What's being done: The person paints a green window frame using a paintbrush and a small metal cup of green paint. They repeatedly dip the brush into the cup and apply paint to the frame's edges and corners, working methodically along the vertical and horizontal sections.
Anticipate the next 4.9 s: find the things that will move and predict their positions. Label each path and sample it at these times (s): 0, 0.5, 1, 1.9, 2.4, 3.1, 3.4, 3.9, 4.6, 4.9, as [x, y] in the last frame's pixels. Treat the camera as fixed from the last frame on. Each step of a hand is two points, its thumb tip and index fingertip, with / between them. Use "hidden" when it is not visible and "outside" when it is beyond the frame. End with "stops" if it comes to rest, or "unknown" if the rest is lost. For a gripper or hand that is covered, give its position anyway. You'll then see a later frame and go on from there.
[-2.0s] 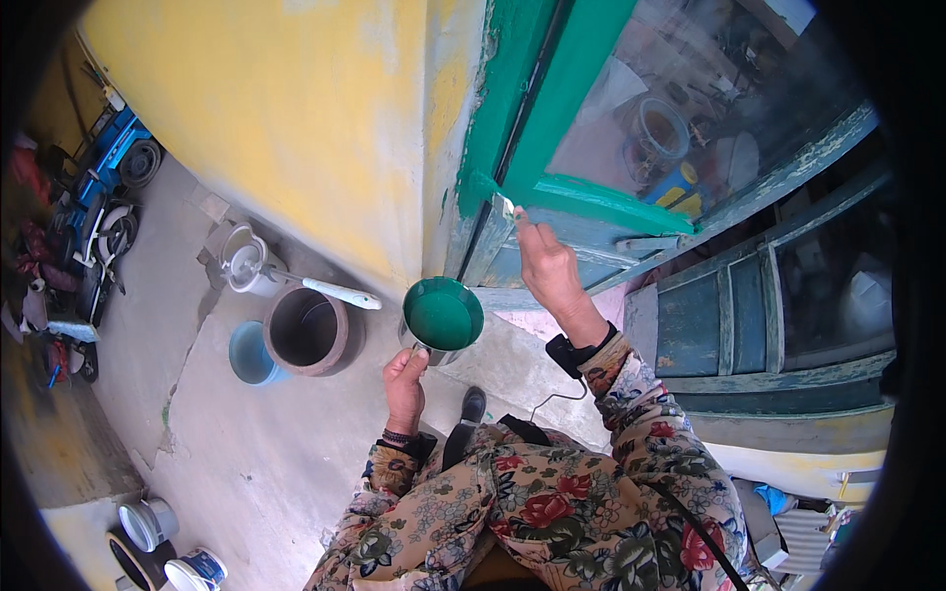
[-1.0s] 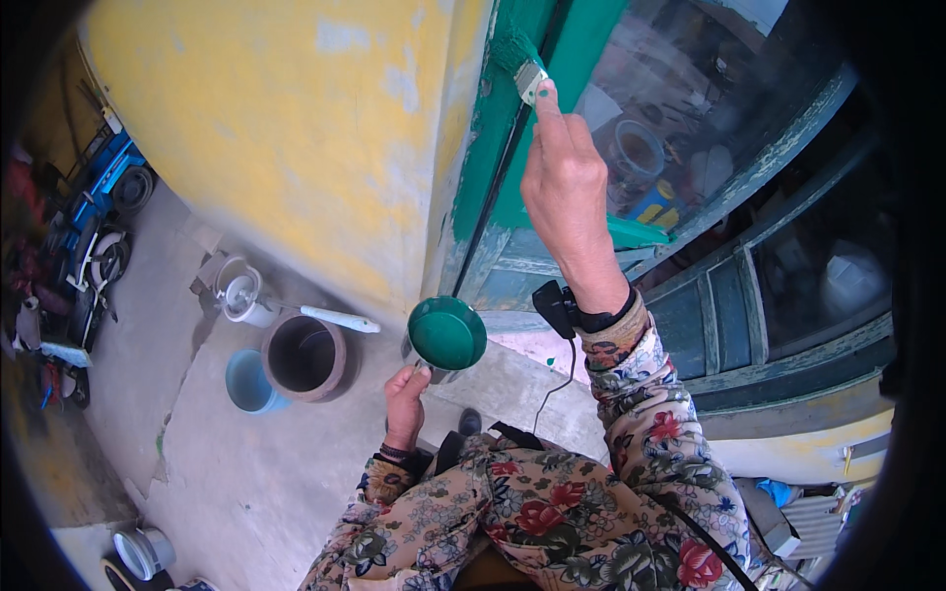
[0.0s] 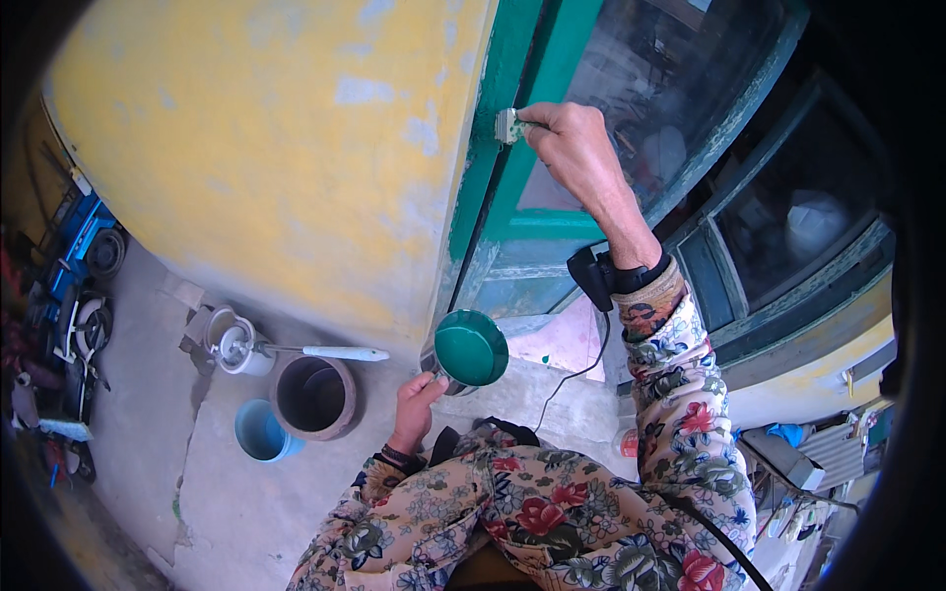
metal cup of green paint: [469, 350] [462, 342] [460, 338] [455, 346] [455, 344] [447, 345] [441, 351] [443, 364] [446, 382] [435, 384]
paintbrush: [507, 127] [508, 141] [500, 169] [497, 174] [496, 183] [491, 231] [498, 205] [485, 218] [475, 262] [471, 241]
left hand: [444, 380]/[434, 398] [437, 374]/[432, 387] [434, 366]/[428, 383] [430, 376]/[425, 393] [428, 376]/[429, 389] [416, 377]/[413, 395] [409, 386]/[406, 407] [415, 405]/[415, 426] [424, 419]/[424, 442] [410, 423]/[407, 443]
right hand: [539, 137]/[521, 127] [537, 147]/[529, 143] [519, 205]/[512, 178] [511, 211]/[510, 192] [512, 207]/[508, 191] [510, 257]/[505, 229] [518, 246]/[515, 217] [495, 255]/[497, 231] [477, 290]/[480, 263] [473, 274]/[479, 253]

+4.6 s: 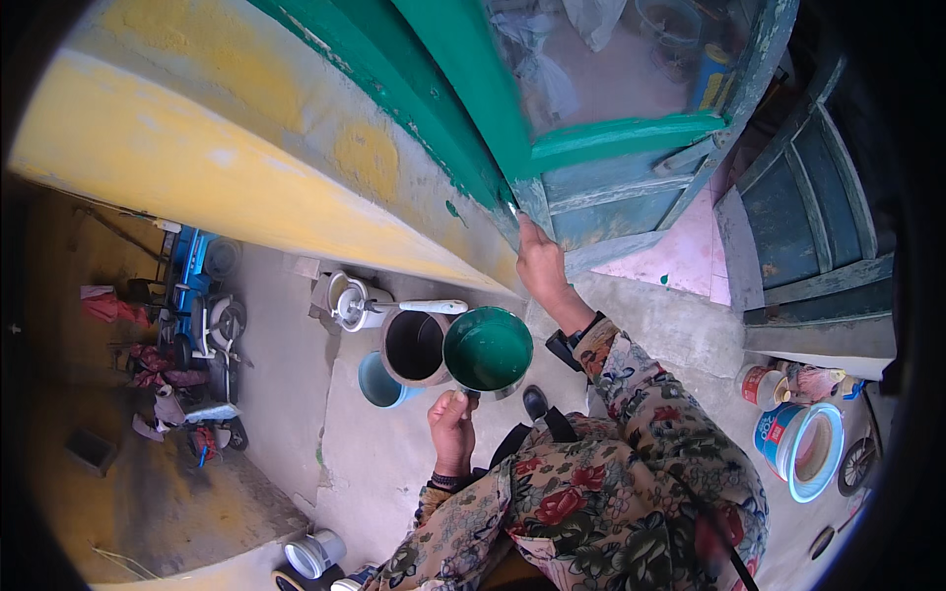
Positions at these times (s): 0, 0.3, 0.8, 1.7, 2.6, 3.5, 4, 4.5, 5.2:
metal cup of green paint: [488, 352] [478, 353] [472, 357] [463, 345] [467, 351] [473, 353] [472, 356] stops
paintbrush: [513, 210] [502, 186] [507, 228] [521, 205] [522, 210] [520, 244] [502, 225] [522, 206] [509, 202]
left hand: [460, 393]/[461, 414] [450, 395]/[448, 414] [439, 392]/[438, 412] [431, 382]/[429, 400] [436, 387]/[435, 407] stops
right hand: [522, 241]/[518, 210] [514, 223]/[515, 197] [514, 240]/[515, 225] [533, 230]/[530, 217] [534, 237]/[533, 224] [530, 267]/[526, 253] [512, 247]/[511, 228] [538, 246]/[534, 225] [526, 231]/[523, 211]

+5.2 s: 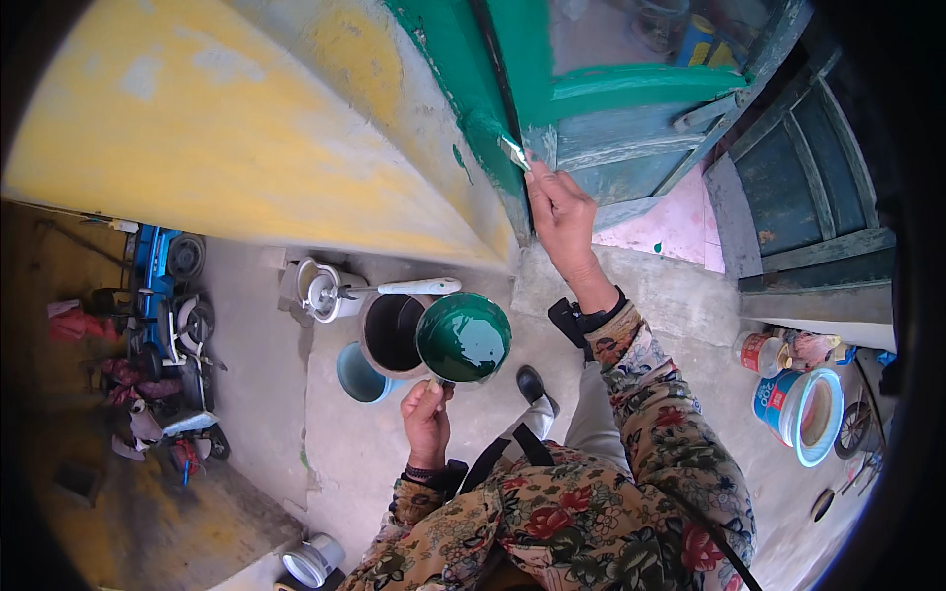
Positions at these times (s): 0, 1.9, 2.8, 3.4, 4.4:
metal cup of green paint: [463, 338] [476, 340] [485, 330] stops
paintbrush: [511, 152] [537, 210] [530, 212] [533, 231] [520, 222]
left hand: [434, 385]/[435, 407] [451, 383]/[451, 404] [458, 371]/[460, 392] stops
right hand: [532, 186]/[528, 163] [553, 222]/[547, 199] [539, 235]/[537, 222] [540, 245]/[539, 237] [530, 237]/[527, 224]

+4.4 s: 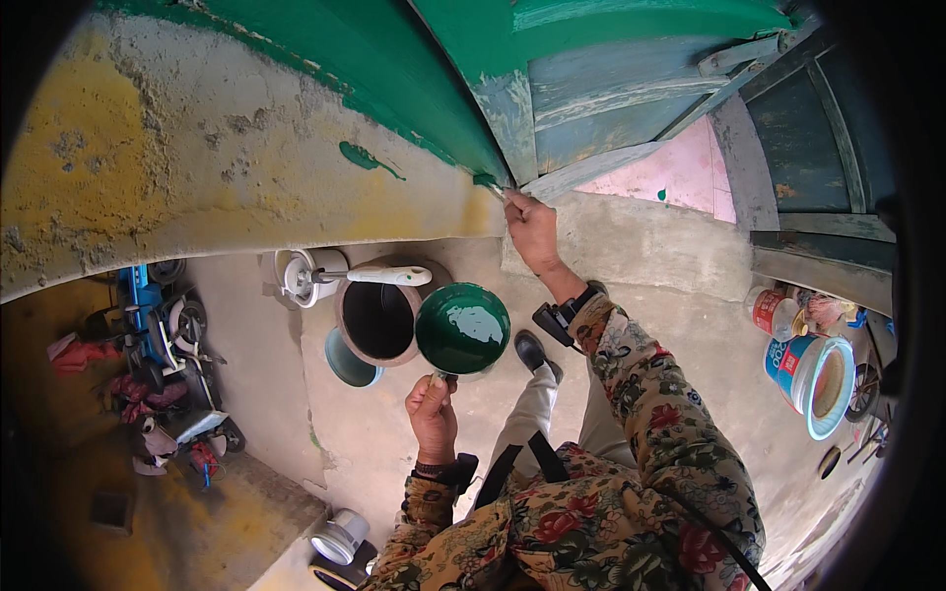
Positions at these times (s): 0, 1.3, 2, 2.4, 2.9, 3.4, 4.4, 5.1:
metal cup of green paint: [463, 329] [460, 325] [457, 324] [462, 331] [466, 321] [497, 360] [536, 375] [609, 358]
paintbrush: [497, 189] [503, 193] [482, 172] [521, 177] [525, 199] [589, 208] [566, 241] [631, 196]
left hand: [437, 381]/[440, 402] [435, 376]/[437, 398] [431, 378]/[434, 399] [435, 381]/[438, 403] [437, 373]/[439, 396] [439, 412]/[441, 432] [475, 417]/[480, 421] [536, 388]/[535, 404]
right hand: [510, 208]/[506, 192] [524, 220]/[517, 198] [518, 211]/[505, 187] [532, 200]/[529, 179] [540, 213]/[539, 196] [609, 239]/[593, 225] [572, 272]/[566, 268] [634, 229]/[629, 225]

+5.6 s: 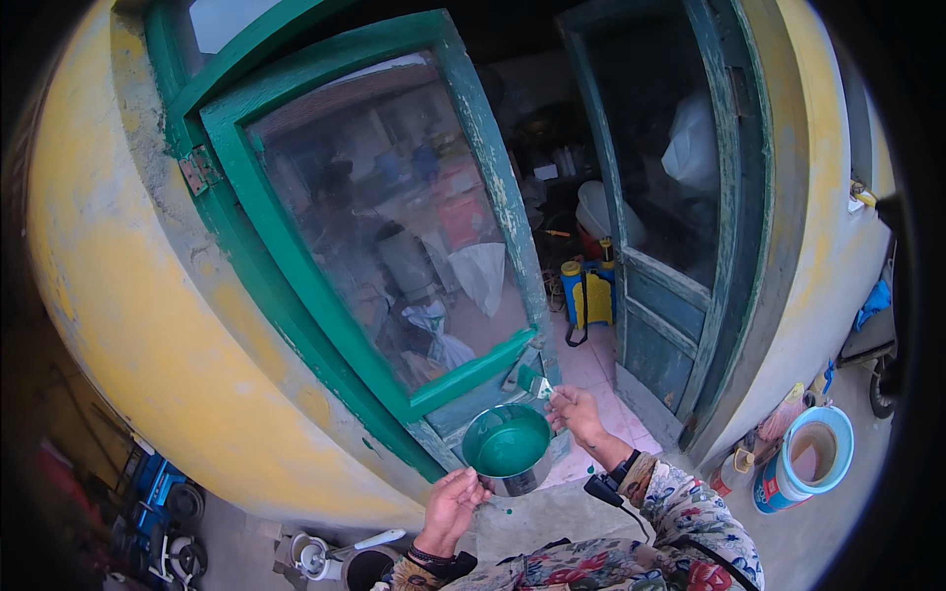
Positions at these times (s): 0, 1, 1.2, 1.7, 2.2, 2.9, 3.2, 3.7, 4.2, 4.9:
metal cup of green paint: [507, 448] [500, 231] [505, 197] [505, 124] [475, 81] [453, 75] [460, 97] [473, 120] [469, 139] [465, 154]
paintbrush: [541, 387] [501, 211] [502, 169] [497, 57] [469, 26] outside [480, 52] [473, 48] [467, 45] [474, 84]
left hand: [468, 469]/[467, 487] [451, 228]/[453, 251] [453, 189]/[457, 211] [447, 104]/[456, 120] [422, 57]/[430, 69] [403, 54]/[410, 60] [407, 74]/[410, 86] [418, 98]/[420, 111] [413, 120]/[416, 133] [413, 137]/[415, 155]
right hand: [549, 395]/[546, 396] [501, 207]/[501, 197] [495, 162]/[493, 155] [513, 34]/[511, 39] [490, 2]/[488, 7] outside [486, 56]/[490, 51] outside [476, 39]/[474, 37] [482, 79]/[483, 75]

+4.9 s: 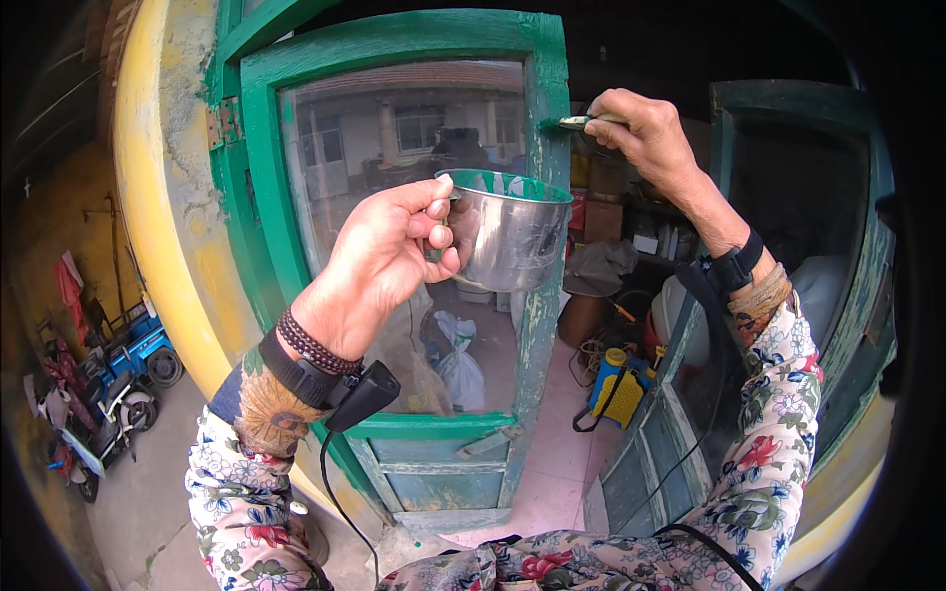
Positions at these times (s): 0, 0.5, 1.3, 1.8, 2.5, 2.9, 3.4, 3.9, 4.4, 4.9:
metal cup of green paint: [506, 229] [498, 233] [451, 248] [401, 264] [393, 266] [392, 271] [411, 279] [415, 282] stops
paintbrush: [578, 123] [553, 94] [488, 32] [482, 10] [486, 14] [538, 22] [552, 96] [541, 61] [517, 49] [511, 37]
left hand: [444, 176]/[430, 205] [437, 182]/[424, 211] [390, 204]/[374, 239] [342, 227]/[329, 264] [333, 233]/[321, 267] [331, 237]/[319, 270] [351, 243]/[339, 274] [362, 247]/[350, 282] [364, 254]/[352, 290] [367, 255]/[355, 288]
right hand: [591, 119]/[594, 115] [570, 94]/[578, 87] [505, 51]/[501, 46] [495, 34]/[488, 28] [504, 26]/[504, 25] [559, 14]/[559, 13] [586, 112]/[564, 101] [558, 78]/[557, 74] [535, 47]/[533, 38] [530, 37]/[520, 31]

